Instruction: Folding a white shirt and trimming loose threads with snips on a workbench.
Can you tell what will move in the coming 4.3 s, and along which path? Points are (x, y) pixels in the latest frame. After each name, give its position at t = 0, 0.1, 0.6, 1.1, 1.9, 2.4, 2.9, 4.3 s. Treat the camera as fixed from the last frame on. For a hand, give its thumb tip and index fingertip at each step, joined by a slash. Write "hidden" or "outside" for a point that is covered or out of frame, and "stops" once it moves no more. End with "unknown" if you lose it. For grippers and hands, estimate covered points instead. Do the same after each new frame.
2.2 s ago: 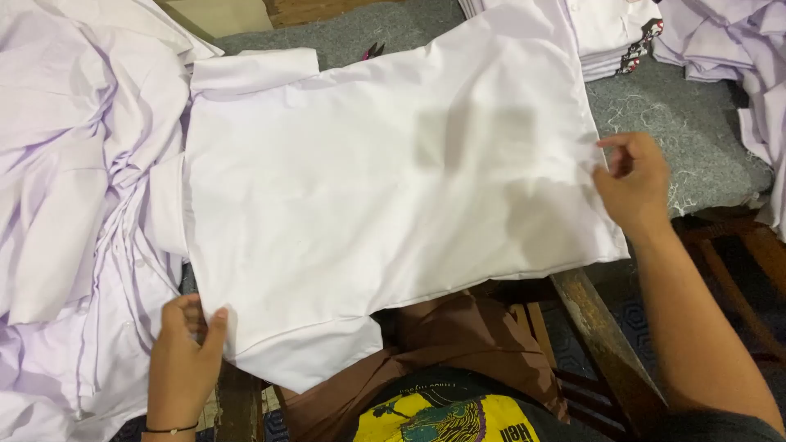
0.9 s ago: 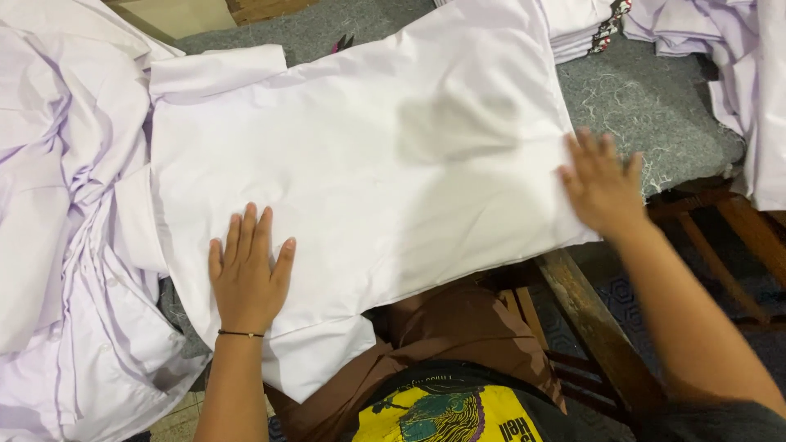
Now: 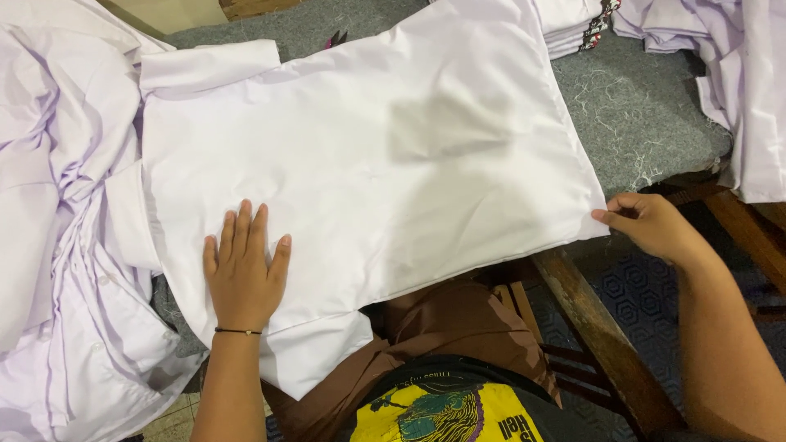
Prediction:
left hand: (284, 240)/(263, 207) (283, 241)/(262, 207) (283, 241)/(262, 207) (285, 238)/(262, 210) (285, 237)/(261, 210) (284, 241)/(262, 206) (285, 244)/(261, 208) (290, 278)/(259, 236)
right hand: (595, 213)/(615, 230) (600, 214)/(617, 232) (602, 221)/(603, 216) (423, 229)/(418, 194) (549, 170)/(547, 140) (578, 166)/(585, 130) (527, 201)/(512, 168) (464, 186)/(461, 149)

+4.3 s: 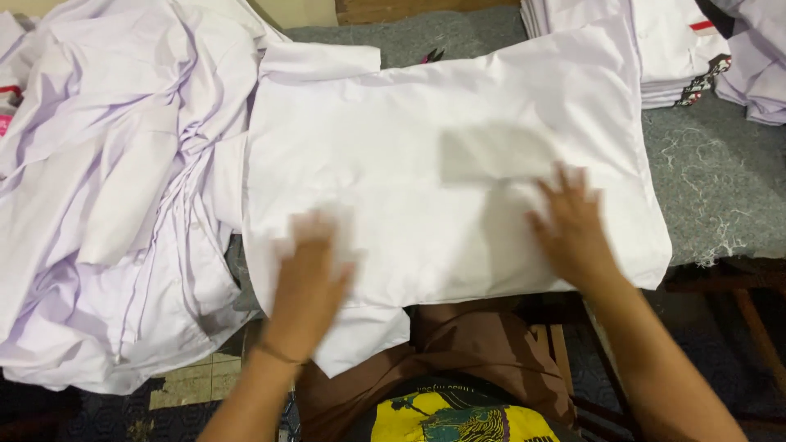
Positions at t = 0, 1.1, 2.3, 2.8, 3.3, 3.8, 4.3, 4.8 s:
left hand: (353, 262)/(334, 217) (367, 290)/(348, 245) (476, 286)/(468, 233) (334, 260)/(324, 224) (319, 277)/(304, 225) (462, 247)/(453, 202) (371, 209)/(354, 178) (369, 209)/(352, 178)
right hand: (531, 214)/(536, 178) (463, 235)/(465, 203) (470, 232)/(465, 201) (477, 230)/(464, 204) (475, 230)/(466, 204) (476, 232)/(465, 202) (421, 225)/(421, 186) (522, 205)/(542, 171)

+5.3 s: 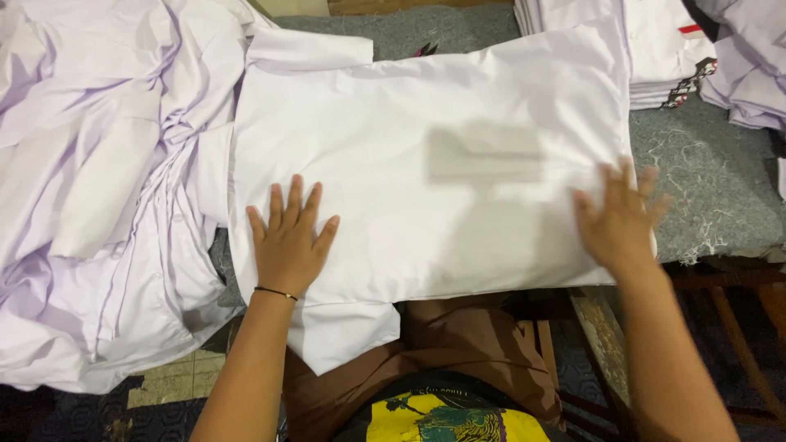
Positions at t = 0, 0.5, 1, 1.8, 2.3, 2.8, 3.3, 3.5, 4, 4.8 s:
white short-sleeved shirt: (427, 179) (427, 179) (427, 179) (427, 179) (427, 179) (435, 176) (437, 152) (435, 147) (431, 158) (429, 162)
left hand: (334, 218)/(317, 184) (369, 225)/(350, 188) (306, 233)/(282, 200) (367, 232)/(357, 193) (264, 242)/(256, 218) (254, 141)/(229, 122) (215, 70)/(199, 67) (217, 81)/(203, 59) (381, 218)/(373, 185) (359, 219)/(355, 187)
right hand: (576, 191)/(605, 166) (443, 225)/(452, 182) (600, 185)/(627, 165) (507, 216)/(519, 177) (631, 190)/(646, 166) (607, 146)/(621, 159) (634, 96)/(640, 103) (628, 98)/(640, 99) (563, 175)/(573, 156) (630, 197)/(638, 227)

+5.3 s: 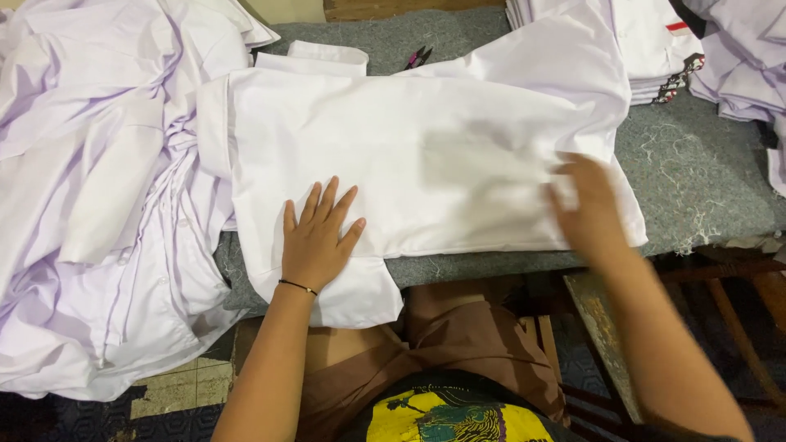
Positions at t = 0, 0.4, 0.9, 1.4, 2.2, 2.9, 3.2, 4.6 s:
left hand: (364, 220)/(355, 191) (363, 221)/(356, 192) (362, 220)/(355, 192) (362, 221)/(354, 192) (361, 220)/(355, 191) (359, 219)/(354, 190) (323, 209)/(312, 183) (335, 216)/(317, 187)
right hand: (550, 184)/(557, 170) (386, 220)/(387, 187) (542, 188)/(552, 156) (530, 181)/(553, 151) (543, 224)/(552, 189) (382, 227)/(386, 184) (436, 209)/(446, 169) (491, 208)/(504, 170)

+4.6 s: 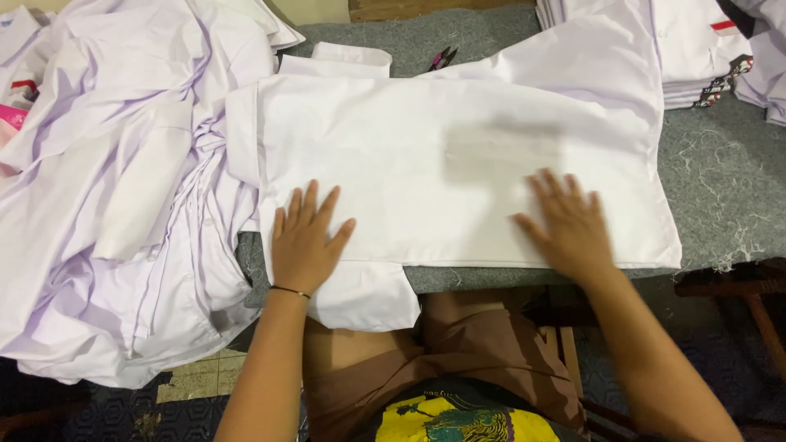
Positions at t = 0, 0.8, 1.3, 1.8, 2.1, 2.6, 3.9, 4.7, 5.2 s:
left hand: (354, 220)/(338, 191) (422, 221)/(409, 185) (314, 223)/(306, 190) (390, 216)/(390, 182) (392, 220)/(385, 184) (311, 235)/(302, 201) (304, 319)/(309, 298) (289, 325)/(286, 306) (293, 354)/(296, 311)
right hand: (513, 216)/(528, 177) (432, 228)/(437, 183) (590, 200)/(608, 165) (469, 213)/(476, 179) (480, 218)/(486, 178) (648, 206)/(679, 185) (413, 300)/(390, 285) (414, 289)/(396, 300) (426, 300)/(402, 300)

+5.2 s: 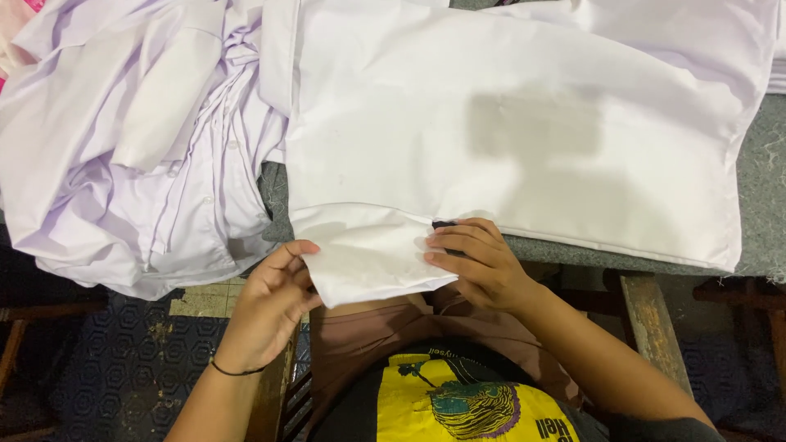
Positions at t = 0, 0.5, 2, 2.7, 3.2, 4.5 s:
white short-sleeved shirt: (501, 123) (496, 123) (517, 119) (524, 100) (524, 90) (512, 118)
left hand: (308, 295)/(316, 253) (336, 314)/(359, 315) (316, 140)/(321, 141) (359, 17)/(361, 21) (376, 3)/outside (287, 192)/(279, 210)
right hand: (455, 263)/(430, 259) (444, 275)/(432, 277) (744, 216)/(751, 214) (722, 143)/(730, 144) (723, 146)/(728, 151) (744, 182)/(754, 204)

